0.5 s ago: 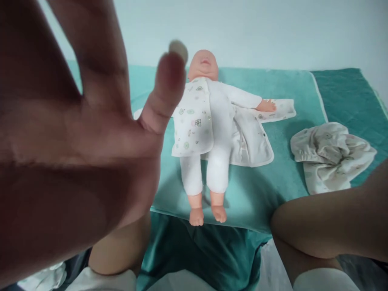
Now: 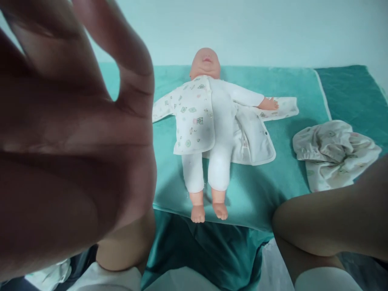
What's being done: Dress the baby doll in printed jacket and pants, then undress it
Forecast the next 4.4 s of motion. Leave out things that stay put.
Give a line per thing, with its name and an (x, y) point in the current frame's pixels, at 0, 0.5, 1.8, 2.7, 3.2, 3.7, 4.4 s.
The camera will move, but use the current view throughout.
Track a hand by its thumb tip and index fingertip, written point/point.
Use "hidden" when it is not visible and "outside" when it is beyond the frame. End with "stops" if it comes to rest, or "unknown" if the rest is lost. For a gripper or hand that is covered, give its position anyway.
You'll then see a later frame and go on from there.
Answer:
baby doll: (210, 127) (210, 127) (210, 127) (210, 128) (208, 128) (201, 128) (202, 129)
printed baby jacket: (210, 118) (210, 118) (207, 121) (215, 123) (228, 125) (223, 118) (224, 105)

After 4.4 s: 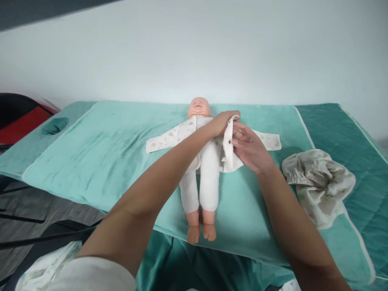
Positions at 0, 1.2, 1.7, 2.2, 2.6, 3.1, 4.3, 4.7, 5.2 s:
printed baby jacket: (213, 141) (200, 143) (201, 143) (202, 142) (201, 143) (201, 144) (204, 144) stops
left hand: (235, 129)/(237, 127) (179, 137)/(183, 134) (183, 177)/(184, 169) (179, 173)/(181, 175) (173, 175)/(172, 179) (176, 177)/(176, 175) (173, 173)/(178, 171) stops
right hand: (232, 141)/(230, 126) (220, 171)/(218, 161) (222, 176)/(223, 167) unknown

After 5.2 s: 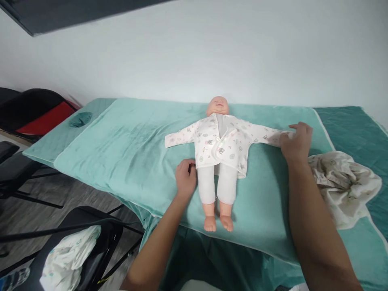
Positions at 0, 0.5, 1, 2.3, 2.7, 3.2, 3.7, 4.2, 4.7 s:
baby doll: (218, 153) (218, 153) (218, 153) (218, 153) (218, 153) (218, 153) (219, 153) (220, 143) (221, 142)
printed baby jacket: (221, 141) (221, 142) (222, 142) (221, 142) (219, 141) (220, 141) (222, 141) (224, 130) (225, 129)
left hand: (192, 167)/(196, 165) (192, 167)/(197, 166) (192, 167)/(197, 166) (194, 154)/(198, 155) (193, 148)/(197, 147) (192, 141)/(197, 146) (197, 135)/(205, 137) (204, 124)/(212, 126) (205, 124)/(212, 124)
right hand: (285, 135)/(287, 127) (283, 137)/(285, 129) (285, 135)/(294, 118) (222, 113)/(222, 118) (213, 127)/(211, 116) (217, 123)/(214, 116) (244, 133)/(250, 148) unknown

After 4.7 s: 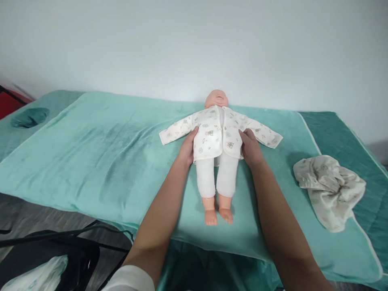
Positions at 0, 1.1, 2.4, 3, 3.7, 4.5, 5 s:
printed baby pants: (329, 188) (329, 188) (329, 188) (329, 188) (285, 246) hidden hidden
left hand: (199, 127)/(206, 127) (201, 162)/(199, 146) (181, 142)/(179, 142) (193, 159)/(197, 151) (230, 270)/(229, 213) unknown
right hand: (238, 130)/(242, 137) (246, 166)/(245, 156) (260, 150)/(263, 147) (276, 181)/(278, 170) (263, 184)/(266, 186) unknown

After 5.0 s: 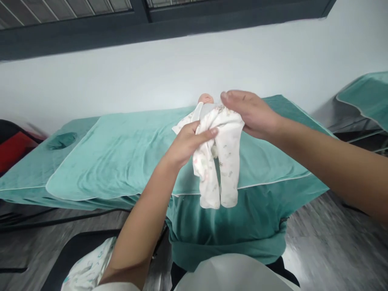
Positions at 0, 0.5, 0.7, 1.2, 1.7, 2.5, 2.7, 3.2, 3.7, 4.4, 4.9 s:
printed baby pants: (219, 151) (221, 147) (212, 145) (212, 143) (218, 140) (228, 160) (228, 161) (225, 162) (224, 148) (222, 136) (218, 136)
left hand: (218, 128)/(215, 127) (223, 132)/(223, 129) (212, 121)/(211, 120) (214, 127)/(213, 122) (213, 131)/(215, 125) (231, 149)/(229, 151) (230, 150)/(228, 153) (233, 150)/(232, 149) (225, 134)/(224, 133) (220, 120)/(220, 121) (214, 122)/(212, 122)
right hand: (218, 97)/(225, 115) (223, 103)/(214, 123) (212, 141)/(213, 143) (210, 125)/(211, 132) (221, 111)/(211, 120) unknown

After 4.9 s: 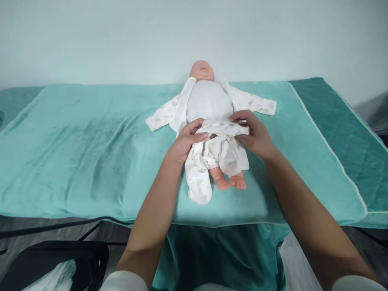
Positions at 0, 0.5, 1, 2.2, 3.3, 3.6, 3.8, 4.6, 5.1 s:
printed baby pants: (216, 154) (212, 156) (214, 150) (217, 151) (226, 171) (228, 175) (221, 176) (217, 171) (211, 163)
left hand: (211, 135)/(208, 128) (204, 137)/(206, 130) (217, 144)/(213, 127) (206, 128)/(204, 123) (233, 194)/(228, 191) (236, 205)/(232, 201) (221, 204)/(218, 204) (199, 181)/(196, 178) (188, 150)/(187, 149)
right hand: (232, 135)/(231, 121) (212, 134)/(218, 131) (214, 120)/(223, 122) (211, 143)/(210, 139) (220, 157)/(216, 155) (222, 161)/(218, 159) (220, 162)/(217, 159) (219, 163)/(222, 158) (215, 167)/(211, 157)

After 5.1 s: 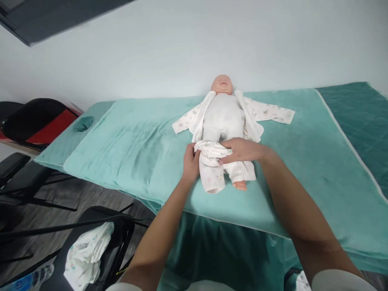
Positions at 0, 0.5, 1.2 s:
left hand: (200, 149)/(200, 148) (202, 140)/(202, 137) (188, 128)/(188, 126)
right hand: (219, 164)/(218, 157) (218, 148)/(219, 147) (251, 122)/(254, 118)

